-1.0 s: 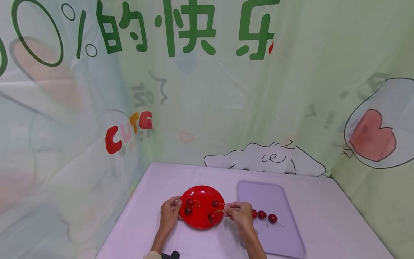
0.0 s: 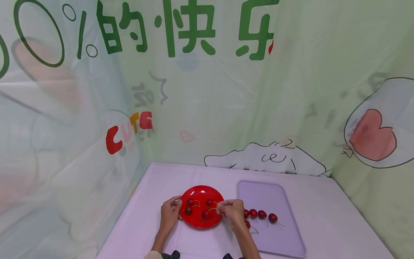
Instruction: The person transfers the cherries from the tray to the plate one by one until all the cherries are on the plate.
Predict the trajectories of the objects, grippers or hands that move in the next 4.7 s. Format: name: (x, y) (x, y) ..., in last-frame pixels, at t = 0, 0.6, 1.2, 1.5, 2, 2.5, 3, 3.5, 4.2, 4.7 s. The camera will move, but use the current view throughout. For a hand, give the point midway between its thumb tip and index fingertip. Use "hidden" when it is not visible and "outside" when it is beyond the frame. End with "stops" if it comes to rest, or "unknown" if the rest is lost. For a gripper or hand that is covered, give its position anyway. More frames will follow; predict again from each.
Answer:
pair of dark red cherries: (207, 209) (203, 209) (203, 208) stops
right hand: (228, 203) (224, 202) (223, 202) (221, 202) (220, 202) (220, 204) (221, 203) (222, 202) (237, 201) (252, 207)

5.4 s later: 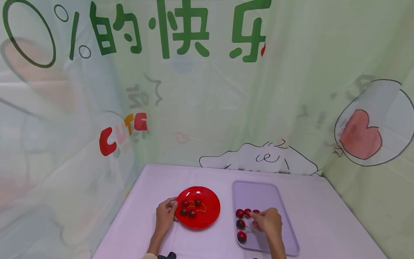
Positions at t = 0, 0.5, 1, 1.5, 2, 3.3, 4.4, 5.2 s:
pair of red cherries: (241, 230) (241, 230) (241, 230) (241, 230) (241, 230) (242, 230) (241, 225) (236, 215)
right hand: (263, 215) (260, 226) (259, 232) (259, 229) (259, 225) (261, 224) (261, 220) (256, 212)

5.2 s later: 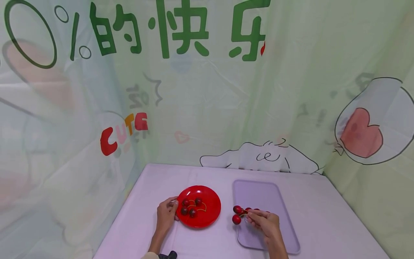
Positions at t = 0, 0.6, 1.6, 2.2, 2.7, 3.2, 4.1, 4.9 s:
pair of red cherries: (237, 214) (230, 211) (218, 211) (214, 211) (212, 211) (211, 211) (206, 211) (204, 209)
right hand: (257, 211) (251, 209) (239, 208) (234, 207) (232, 206) (230, 207) (225, 207) (222, 209)

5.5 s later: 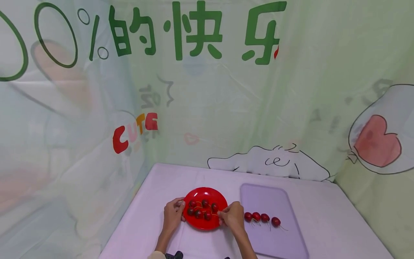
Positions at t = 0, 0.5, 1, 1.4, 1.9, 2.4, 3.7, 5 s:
right hand: (229, 212) (238, 210) (253, 209) (268, 212) (286, 216) (301, 223) (297, 231) (296, 228)

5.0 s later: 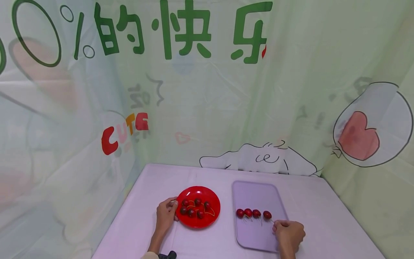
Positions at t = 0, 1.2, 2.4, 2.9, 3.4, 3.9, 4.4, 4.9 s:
single red cherry: (267, 215) (253, 203) (229, 198) (224, 198) (220, 200) (216, 201) (213, 199) (212, 200)
right hand: (286, 222) (273, 208) (249, 201) (244, 200) (239, 200) (235, 202) (231, 199) (229, 199)

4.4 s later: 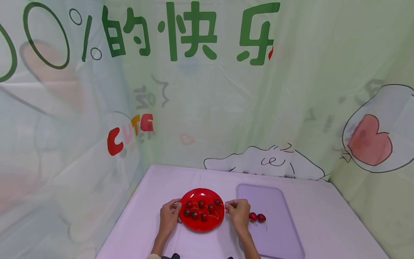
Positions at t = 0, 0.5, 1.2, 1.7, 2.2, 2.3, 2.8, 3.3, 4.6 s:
right hand: (236, 202) (234, 202) (232, 206) (231, 206) (235, 206) (237, 206) (256, 207) (271, 209) (277, 227)

